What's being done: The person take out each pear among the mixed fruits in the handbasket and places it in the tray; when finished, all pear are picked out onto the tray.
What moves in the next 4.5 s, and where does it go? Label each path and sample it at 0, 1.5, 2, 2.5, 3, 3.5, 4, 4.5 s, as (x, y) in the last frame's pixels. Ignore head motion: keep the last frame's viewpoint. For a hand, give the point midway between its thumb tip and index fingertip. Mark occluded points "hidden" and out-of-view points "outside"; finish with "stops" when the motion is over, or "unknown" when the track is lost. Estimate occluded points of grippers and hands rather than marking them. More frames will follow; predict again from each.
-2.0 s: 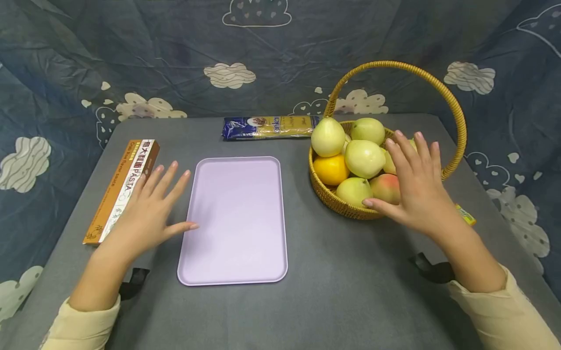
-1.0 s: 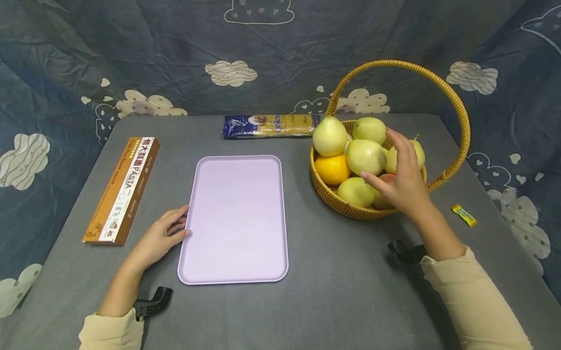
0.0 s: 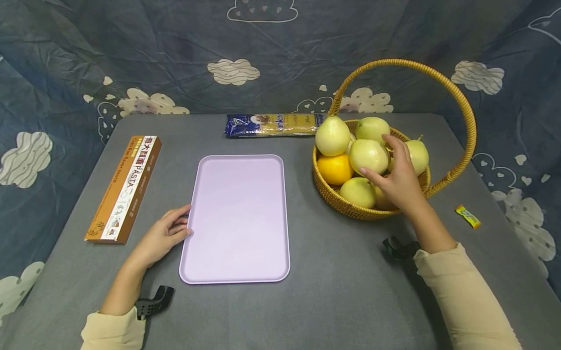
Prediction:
yellow-green pear: (369, 157) (376, 158) (347, 155) (263, 163) (235, 168) (225, 167) stops
right hand: (379, 154) (382, 153) (353, 155) (269, 162) (241, 167) (233, 165) (238, 159) (305, 131)

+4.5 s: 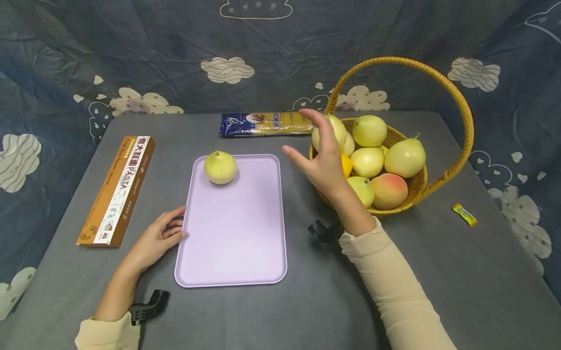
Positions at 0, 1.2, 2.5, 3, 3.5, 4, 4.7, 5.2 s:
yellow-green pear: (330, 134) (328, 134) (328, 134) (327, 134) (276, 140) (256, 163) stops
right hand: (300, 131) (334, 127) (334, 130) (333, 130) (285, 140) (262, 161) (265, 162) (297, 145)

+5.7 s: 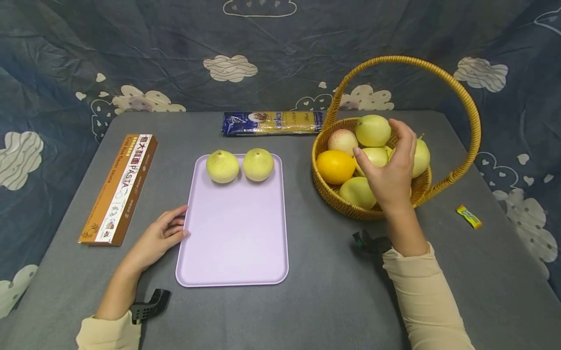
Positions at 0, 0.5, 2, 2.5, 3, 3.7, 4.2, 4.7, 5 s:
yellow-green pear with stem: (410, 157) (410, 157) (408, 157) (406, 153) (399, 144) (316, 150) (235, 187) (225, 201) (223, 202)
right hand: (379, 135) (403, 137) (414, 146) (414, 146) (405, 138) (322, 149) (241, 187) (234, 201) (233, 201)

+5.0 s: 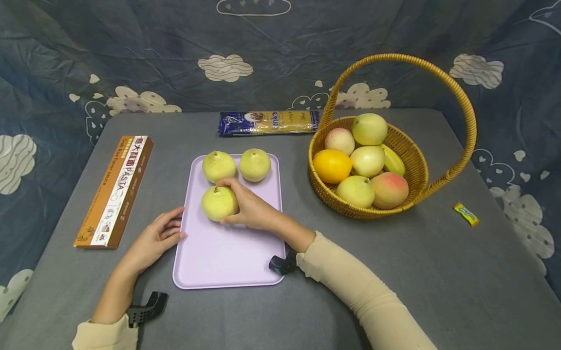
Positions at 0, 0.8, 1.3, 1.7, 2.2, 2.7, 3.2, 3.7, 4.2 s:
right hand: (229, 202) (303, 147) (358, 103) (371, 106) (370, 114) (367, 120) (367, 124) (368, 123) (371, 122)

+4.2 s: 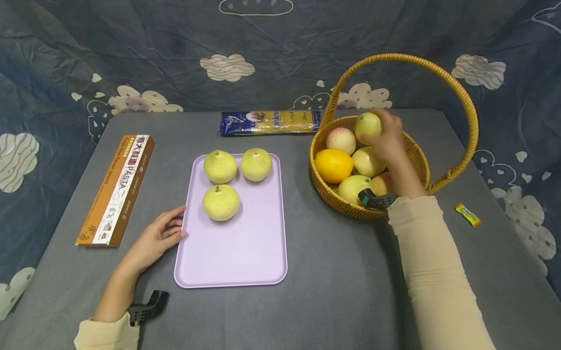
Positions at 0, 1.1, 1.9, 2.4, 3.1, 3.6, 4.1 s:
yellow-green pear: (369, 128) (313, 142) (263, 196) stops
right hand: (373, 122) (324, 136) (270, 192) (268, 191) (331, 172) (369, 175) (365, 181)

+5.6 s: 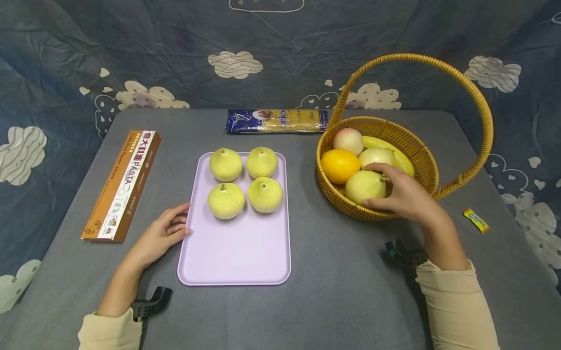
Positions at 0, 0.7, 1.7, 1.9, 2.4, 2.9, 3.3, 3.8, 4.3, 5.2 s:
yellow-green pear: (366, 189) (359, 184) (334, 180) (298, 198) (241, 246) (229, 248) stops
right hand: (369, 185) (363, 179) (340, 176) (304, 194) (245, 240) (233, 244) (236, 241) (312, 179) (375, 142) (387, 146)

